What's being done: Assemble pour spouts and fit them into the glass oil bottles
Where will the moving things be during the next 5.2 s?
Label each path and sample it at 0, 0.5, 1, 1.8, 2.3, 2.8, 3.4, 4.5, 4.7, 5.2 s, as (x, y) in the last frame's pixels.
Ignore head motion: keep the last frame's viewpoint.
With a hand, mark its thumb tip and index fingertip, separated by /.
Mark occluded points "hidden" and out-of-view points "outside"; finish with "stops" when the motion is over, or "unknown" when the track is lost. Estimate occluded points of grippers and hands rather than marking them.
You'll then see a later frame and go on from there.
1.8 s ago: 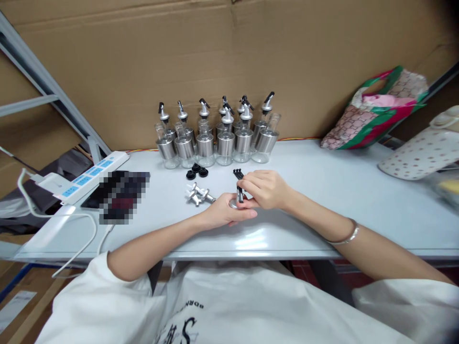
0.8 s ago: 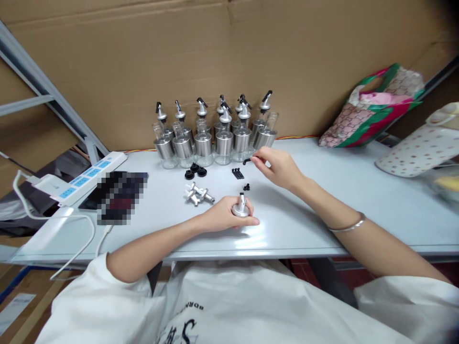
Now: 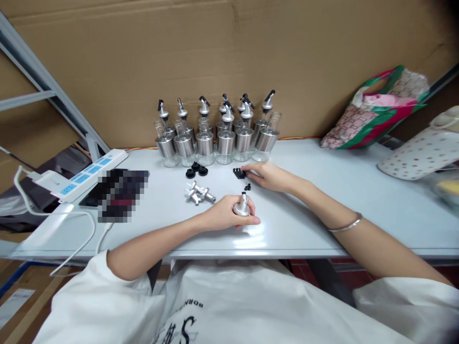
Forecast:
silver pour spout: (242, 207) (241, 204) (238, 199) (237, 196) stops
small black spout tip: (244, 193) (242, 189) (239, 185) (236, 181) (237, 182) (246, 177) (248, 178) (245, 187) stops
left hand: (264, 223)/(251, 217) (261, 219)/(250, 214) (258, 212)/(248, 206) (255, 212)/(250, 203) (256, 203)/(240, 208) (259, 209)/(247, 208) stops
right hand: (251, 174)/(239, 172) (251, 176)/(235, 178) (248, 175)/(236, 175) (243, 182)/(233, 186) (242, 184)/(242, 191) (245, 173)/(249, 184) (248, 178)/(252, 178) (251, 194)/(244, 190) (248, 195)/(242, 189) (247, 190)/(243, 192)

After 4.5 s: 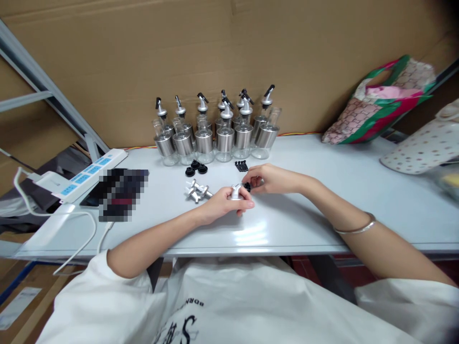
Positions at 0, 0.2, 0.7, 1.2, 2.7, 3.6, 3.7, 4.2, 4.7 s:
silver pour spout: (235, 194) (235, 194) (236, 194) (236, 194) (230, 198) (235, 204) (235, 203) (240, 201) (244, 198)
left hand: (256, 206)/(247, 205) (257, 205)/(247, 205) (257, 205)/(247, 205) (257, 206)/(247, 205) (251, 218)/(243, 205) (255, 226)/(228, 222) (255, 225)/(226, 219) (258, 219)/(230, 218) (231, 204)/(230, 209)
right hand: (251, 192)/(244, 187) (248, 193)/(242, 187) (247, 188)/(243, 190) (252, 185)/(247, 183) (238, 195)/(230, 186) (241, 206)/(244, 196) (242, 206)/(246, 197) (240, 194)/(262, 201) (240, 187)/(266, 196)

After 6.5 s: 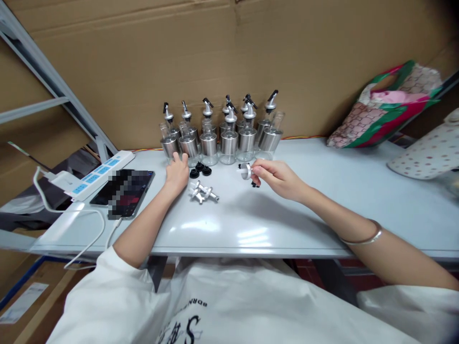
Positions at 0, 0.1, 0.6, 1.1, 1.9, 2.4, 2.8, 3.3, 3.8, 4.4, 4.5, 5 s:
silver pour spout: (247, 171) (247, 171) (240, 181) (237, 190) (230, 192) (222, 189) (216, 194) (213, 190) stops
left hand: (181, 166)/(184, 158) (181, 166)/(183, 157) (189, 167)/(188, 165) (186, 167)/(186, 165) (211, 176)/(208, 177) (226, 202)/(226, 182) (224, 204)/(223, 184) (215, 191)/(222, 188) (219, 194)/(215, 189) (216, 198)/(212, 192) (215, 197)/(213, 189) (214, 195)/(217, 185)
right hand: (253, 167)/(256, 181) (253, 168)/(256, 182) (247, 181)/(243, 181) (244, 195)/(242, 194) (241, 196)/(233, 197) (239, 201)/(227, 195) (235, 207)/(223, 200) (239, 201)/(227, 198) (249, 196)/(234, 201) (244, 195)/(231, 197) stops

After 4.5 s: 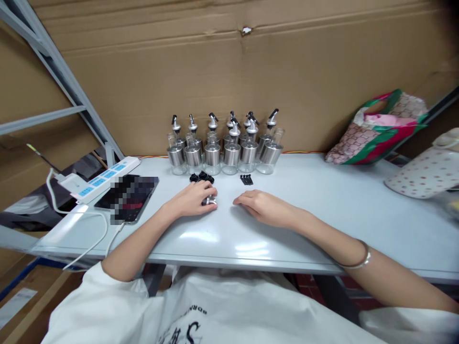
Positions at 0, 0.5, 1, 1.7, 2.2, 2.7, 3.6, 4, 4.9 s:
glass oil bottle with steel sleeve: (249, 154) (249, 154) (249, 154) (249, 154) (247, 153) (256, 161) (239, 211) (242, 215) (242, 214)
silver pour spout with black stopper: (252, 128) (252, 128) (252, 128) (252, 128) (250, 128) (272, 119) (237, 168) stops
black spout lever: (252, 118) (252, 118) (252, 118) (252, 118) (251, 117) (279, 100) (233, 153) (230, 154) (233, 152)
left hand: (217, 206)/(215, 198) (216, 203)/(219, 194) (216, 206)/(218, 196) (243, 222)/(244, 220) (246, 221)/(248, 220) (243, 202)/(227, 174) (260, 229)/(251, 219) (264, 245)/(258, 229) (262, 243)/(259, 229)
right hand: (245, 204)/(233, 207) (242, 205)/(233, 207) (240, 208)/(234, 211) (233, 153)/(252, 120) (246, 141)/(243, 129) (263, 131)/(264, 122) (232, 168)/(227, 174) (240, 164)/(229, 181) (242, 160)/(228, 180)

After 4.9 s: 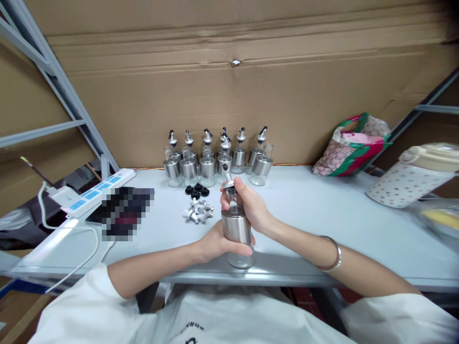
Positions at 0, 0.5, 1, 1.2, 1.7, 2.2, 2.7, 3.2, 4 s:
glass oil bottle with steel sleeve: (236, 226) (237, 228) (237, 224) (241, 221) (246, 159) (242, 166) stops
silver pour spout with black stopper: (229, 183) (231, 180) (250, 169) (256, 159) (276, 117) (244, 139) (236, 207) (230, 222) (237, 233)
black spout lever: (226, 167) (228, 166) (257, 155) (262, 134) (278, 103) (240, 131) (228, 200) (230, 211) (237, 220)
left hand: (256, 255)/(253, 241) (256, 256)/(252, 242) (256, 253)/(252, 240) (255, 246)/(252, 233) (247, 226)/(246, 219) (247, 228)/(246, 219) (240, 214)/(244, 220) (250, 235)/(239, 231) (253, 254)/(243, 250)
right hand: (234, 175)/(222, 192) (239, 173)/(226, 189) (257, 169)/(241, 171) (264, 158)/(249, 164) (266, 121)/(268, 115) (238, 142)/(245, 136) (232, 208)/(242, 207) (236, 219)/(234, 208) (240, 229)/(243, 223)

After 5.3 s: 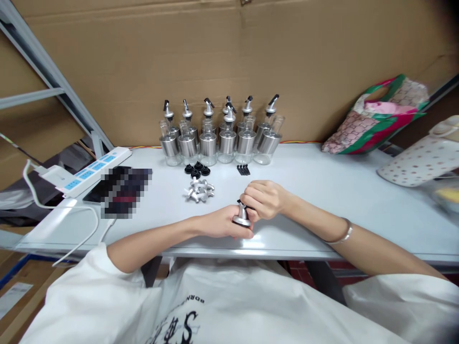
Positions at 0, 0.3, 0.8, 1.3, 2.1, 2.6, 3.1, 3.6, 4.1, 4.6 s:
silver pour spout with black stopper: (242, 218) (237, 216) (239, 219) (241, 221) (238, 206) (237, 204) (237, 205) (237, 202) stops
black spout lever: (242, 204) (241, 203) (247, 208) (248, 208) (259, 162) (262, 172) (262, 172) (251, 170) stops
left hand: (254, 238)/(242, 232) (247, 235)/(238, 229) (260, 243)/(237, 226) (254, 238)/(238, 234) (249, 221)/(237, 203) (242, 220)/(235, 196) (244, 220)/(237, 196) (253, 217)/(237, 195) (255, 214)/(243, 201) (252, 214)/(247, 217)
right hand: (247, 211)/(248, 207) (242, 215)/(242, 204) (244, 223)/(249, 205) (244, 217)/(254, 207) (261, 163)/(259, 163) (267, 168)/(258, 170) (266, 168)/(260, 167) (265, 170)/(250, 169) (250, 171)/(244, 173) (241, 187)/(236, 190)

